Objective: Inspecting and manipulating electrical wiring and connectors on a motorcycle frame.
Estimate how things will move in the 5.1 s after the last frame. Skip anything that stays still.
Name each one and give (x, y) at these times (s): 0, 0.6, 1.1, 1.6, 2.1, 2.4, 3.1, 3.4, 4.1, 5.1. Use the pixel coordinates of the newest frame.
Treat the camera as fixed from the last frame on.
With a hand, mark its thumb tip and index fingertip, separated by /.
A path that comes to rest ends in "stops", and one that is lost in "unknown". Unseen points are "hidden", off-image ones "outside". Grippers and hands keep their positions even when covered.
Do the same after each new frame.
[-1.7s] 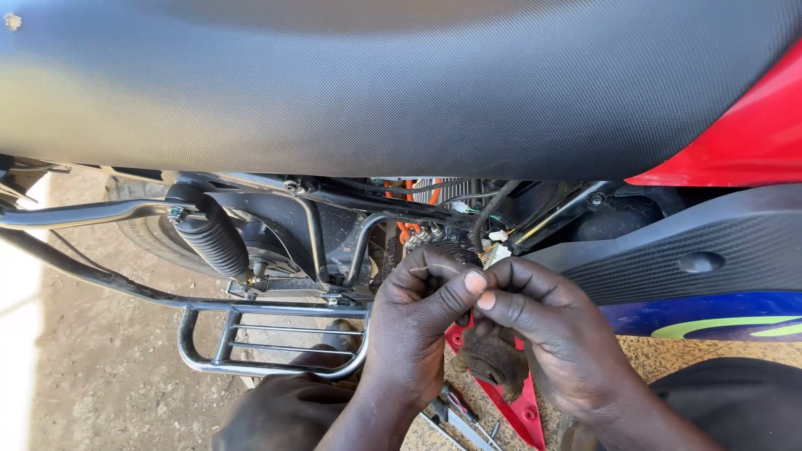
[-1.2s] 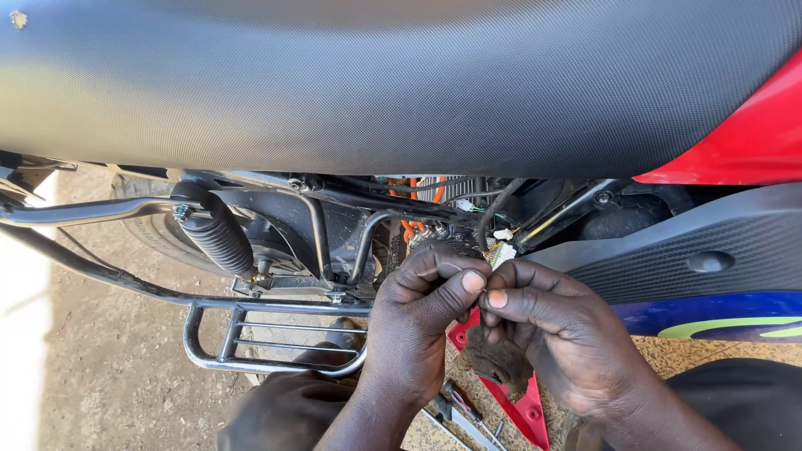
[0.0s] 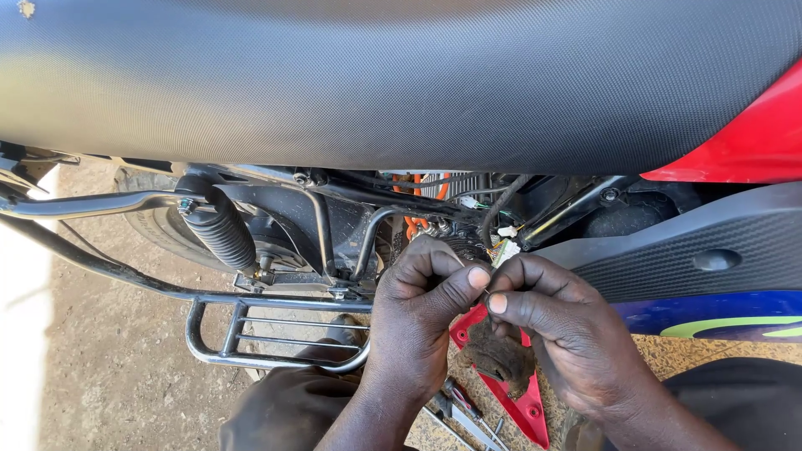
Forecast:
left hand: (483, 273)/(461, 288) (479, 261)/(449, 287) (491, 280)/(506, 264) (484, 270)/(455, 294) (476, 273)/(482, 267) (479, 272)/(455, 285) (487, 276)/(450, 294) (484, 270)/(450, 290) (490, 278)/(503, 278) (492, 277)/(474, 293)
right hand: (491, 302)/(498, 304) (511, 287)/(522, 290) (510, 291)/(498, 293) (495, 301)/(494, 303) (507, 300)/(504, 307) (494, 301)/(498, 308) (494, 308)/(501, 311) (497, 304)/(505, 311) (507, 293)/(492, 289) (496, 304)/(491, 303)

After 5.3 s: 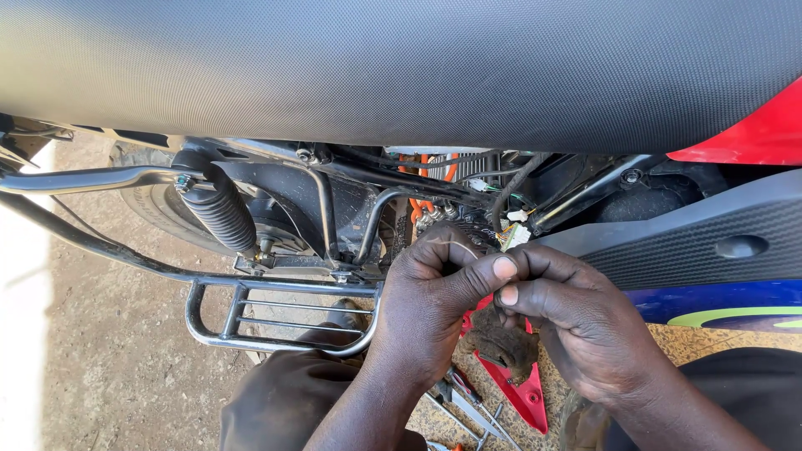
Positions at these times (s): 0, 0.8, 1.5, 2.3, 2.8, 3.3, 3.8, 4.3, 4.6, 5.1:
thin bare wire strand: (479, 258) (467, 251) (489, 251) (476, 249) (489, 253) (517, 259) (483, 290) (496, 298) (565, 266) (578, 220)
left hand: (513, 262)/(477, 288) (499, 253)/(458, 276) (513, 261)/(502, 265) (505, 253)/(469, 279) (516, 261)/(481, 284) (524, 287)/(497, 299) (492, 327)/(456, 338) (476, 344)/(452, 349) (453, 303)/(450, 289) (505, 263)/(528, 214)
right hand: (507, 299)/(500, 290) (502, 285)/(503, 287) (515, 283)/(500, 275) (493, 296)/(505, 299) (523, 282)/(498, 259) (512, 270)/(517, 269) (485, 292)/(492, 290) (505, 275)/(514, 272) (568, 244)/(595, 231) (574, 238)/(567, 202)

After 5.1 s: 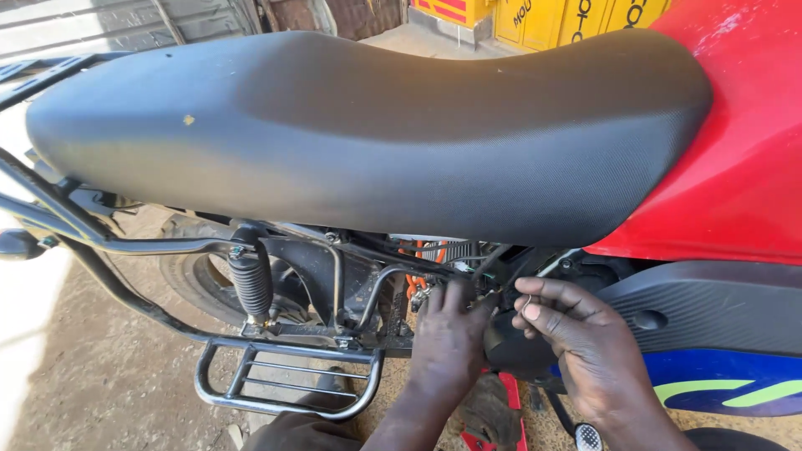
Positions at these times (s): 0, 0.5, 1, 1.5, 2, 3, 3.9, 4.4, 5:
thin bare wire strand: (531, 298) (538, 283) (543, 245) (500, 275) (496, 274) (495, 279) (505, 269) (540, 258) (499, 269)
white multi-pin wiring connector: (481, 301) (467, 289) (457, 289) (448, 282) (447, 286) (461, 297) (489, 287) (519, 285) (472, 295)
left hand: (482, 334)/(498, 294) (467, 297)/(472, 273) (435, 296)/(451, 270) (448, 296)/(443, 248) (446, 298)/(445, 250) (466, 309)/(461, 262) (465, 317)/(454, 245) (468, 314)/(465, 263) (461, 304)/(457, 281)
right hand: (528, 311)/(524, 284) (528, 299)/(522, 287) (517, 270)/(515, 250) (482, 290)/(479, 273) (481, 290)/(474, 276) (475, 293)/(473, 286) (493, 276)/(493, 268) (516, 270)/(506, 266) (484, 285)/(478, 277)

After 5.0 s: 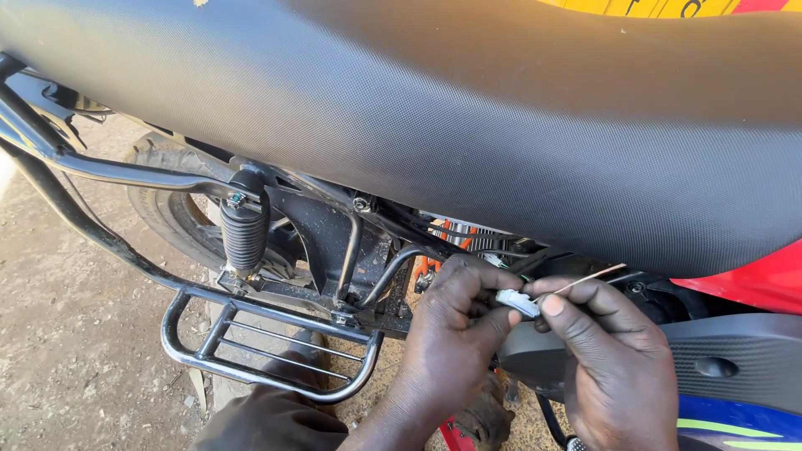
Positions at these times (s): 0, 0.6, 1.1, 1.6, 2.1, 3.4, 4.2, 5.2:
thin bare wire strand: (574, 284) (572, 300) (577, 293) (548, 297) (522, 296) (544, 303) (544, 306) (535, 309)
white multi-pin wiring connector: (518, 302) (508, 299) (509, 301) (503, 299) (499, 290) (507, 292) (505, 293) (496, 298)
left hand: (516, 317)/(520, 289) (506, 312)/(503, 286) (509, 314)/(504, 291) (507, 308)/(506, 293) (486, 294)/(489, 284) (485, 309)/(494, 273) (489, 308)/(490, 276) (491, 312)/(501, 273)
right hand: (550, 300)/(542, 288) (546, 305)/(549, 291) (543, 307)/(542, 300) (527, 307)/(531, 313) (504, 303)/(513, 298) (509, 305)/(530, 285) (510, 305)/(528, 287) (500, 313)/(515, 292)

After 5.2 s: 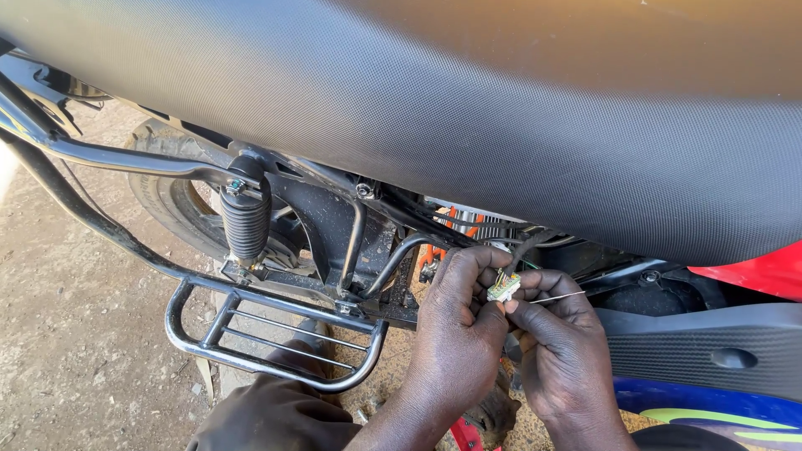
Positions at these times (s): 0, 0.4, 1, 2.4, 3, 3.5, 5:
left hand: (499, 302)/(510, 262) (498, 305)/(509, 262) (493, 315)/(533, 263) (496, 318)/(527, 278) (495, 318)/(528, 280) (497, 324)/(534, 288) (497, 323)/(535, 288)
right hand: (507, 303)/(523, 282) (506, 305)/(521, 282) (509, 308)/(523, 285) (508, 314)/(515, 291) (506, 314)/(512, 292) (506, 316)/(508, 288) (506, 317)/(503, 288)

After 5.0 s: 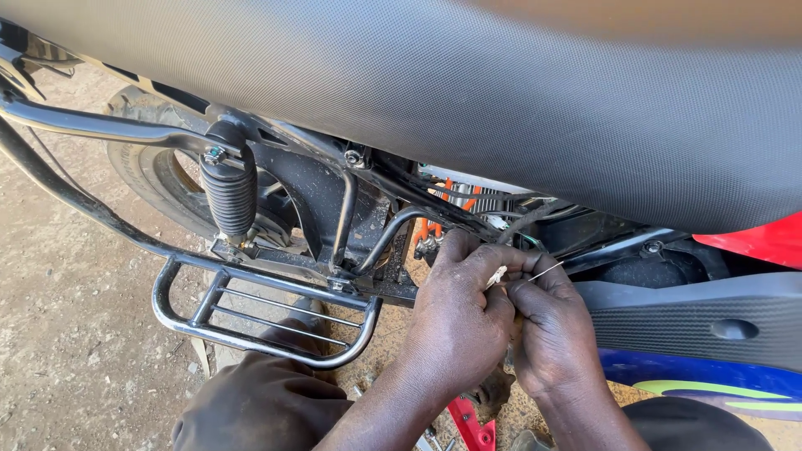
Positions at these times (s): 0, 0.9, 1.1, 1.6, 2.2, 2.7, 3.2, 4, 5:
thin bare wire strand: (533, 278) (551, 287) (572, 289) (584, 286) (573, 282) (596, 280) (589, 265) (588, 252) (555, 267)
white multi-pin wiring connector: (496, 276) (509, 272) (524, 273) (533, 273) (517, 261) (534, 262) (529, 253) (518, 246) (527, 254)
left hand: (494, 296)/(534, 260) (504, 290)/(524, 247) (521, 290)/(535, 249) (529, 279)/(534, 246) (508, 263)/(524, 241) (552, 283)/(554, 238) (549, 267)/(546, 236) (531, 267)/(516, 219) (537, 275)/(535, 220)
right hand: (503, 292)/(500, 262) (510, 289)/(529, 269) (530, 293)/(546, 268) (544, 292)/(555, 277) (537, 278)/(532, 270) (557, 290)/(551, 271) (572, 270)/(557, 257) (617, 268)/(600, 244) (557, 283)/(573, 254)

